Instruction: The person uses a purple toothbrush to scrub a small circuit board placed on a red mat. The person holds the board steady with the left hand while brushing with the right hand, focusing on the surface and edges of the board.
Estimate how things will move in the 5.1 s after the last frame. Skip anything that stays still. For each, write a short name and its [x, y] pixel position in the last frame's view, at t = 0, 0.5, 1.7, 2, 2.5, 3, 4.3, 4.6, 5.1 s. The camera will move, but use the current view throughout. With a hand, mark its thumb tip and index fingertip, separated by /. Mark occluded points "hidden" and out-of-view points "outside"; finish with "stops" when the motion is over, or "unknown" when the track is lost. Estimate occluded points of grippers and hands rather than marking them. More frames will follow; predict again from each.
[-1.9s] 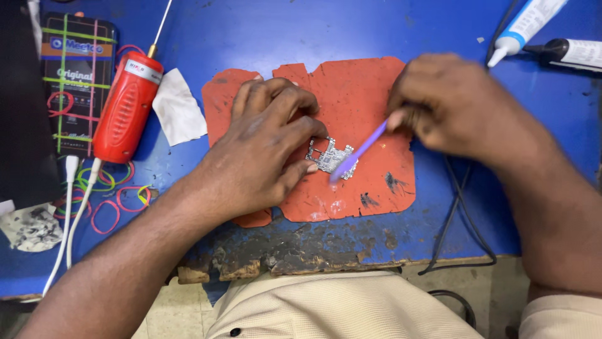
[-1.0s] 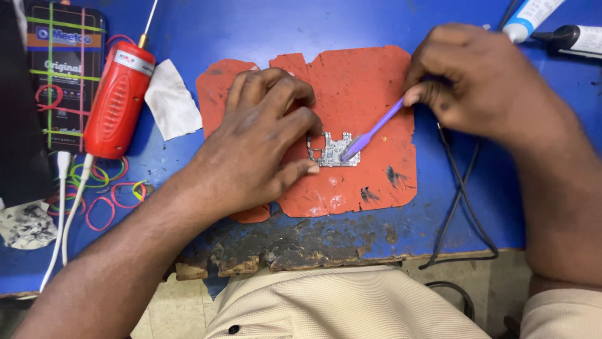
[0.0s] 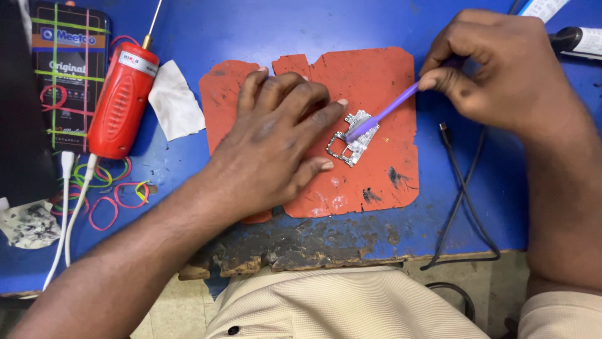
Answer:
purple toothbrush: [384, 112] [384, 104] [359, 144] [359, 142] [381, 118] [364, 147] [370, 160] [369, 166] [385, 139]
small circuit board: [353, 138] [360, 139] [349, 160] stops
left hand: [326, 169]/[339, 105] [350, 172]/[373, 87] [332, 192]/[363, 106] [330, 190]/[361, 105] [330, 191]/[362, 104] [324, 189]/[358, 106] [320, 181]/[359, 105] stops
right hand: [429, 81]/[441, 68] [417, 78]/[430, 69] [403, 104]/[412, 95] [404, 107]/[415, 97] [414, 98]/[419, 87] [422, 102]/[419, 101] [429, 111]/[422, 112] [410, 125]/[414, 115] [418, 113]/[416, 105]

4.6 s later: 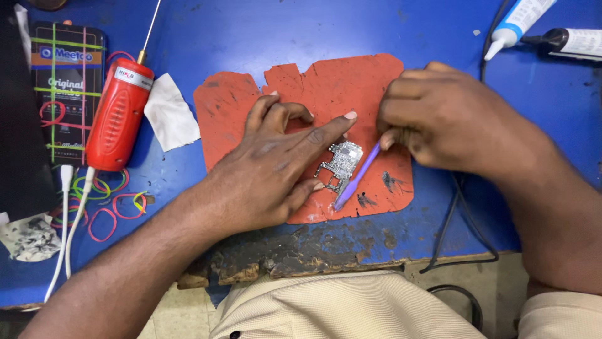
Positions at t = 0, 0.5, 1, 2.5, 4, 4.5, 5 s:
purple toothbrush: [362, 171] [377, 145] [358, 173] [361, 135] [372, 122] [354, 147] [374, 123]
right hand: [401, 131]/[404, 121] [408, 118]/[406, 111] [418, 129]/[404, 126] [408, 102]/[406, 101] [402, 103]/[404, 96] [411, 103]/[407, 103] [405, 102]/[403, 94]

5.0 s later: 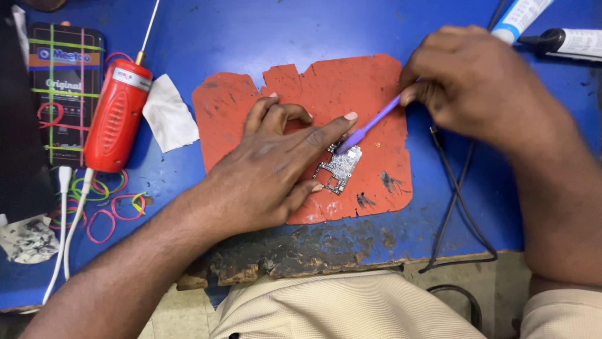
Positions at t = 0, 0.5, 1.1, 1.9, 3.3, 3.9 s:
purple toothbrush: [372, 123] [359, 150] [356, 158] [376, 129] [372, 138] [377, 127]
right hand: [403, 103]/[400, 95] [406, 112]/[406, 106] [407, 116]/[401, 110] [412, 107]/[405, 99] [413, 106]/[410, 102] [412, 103]/[406, 100]

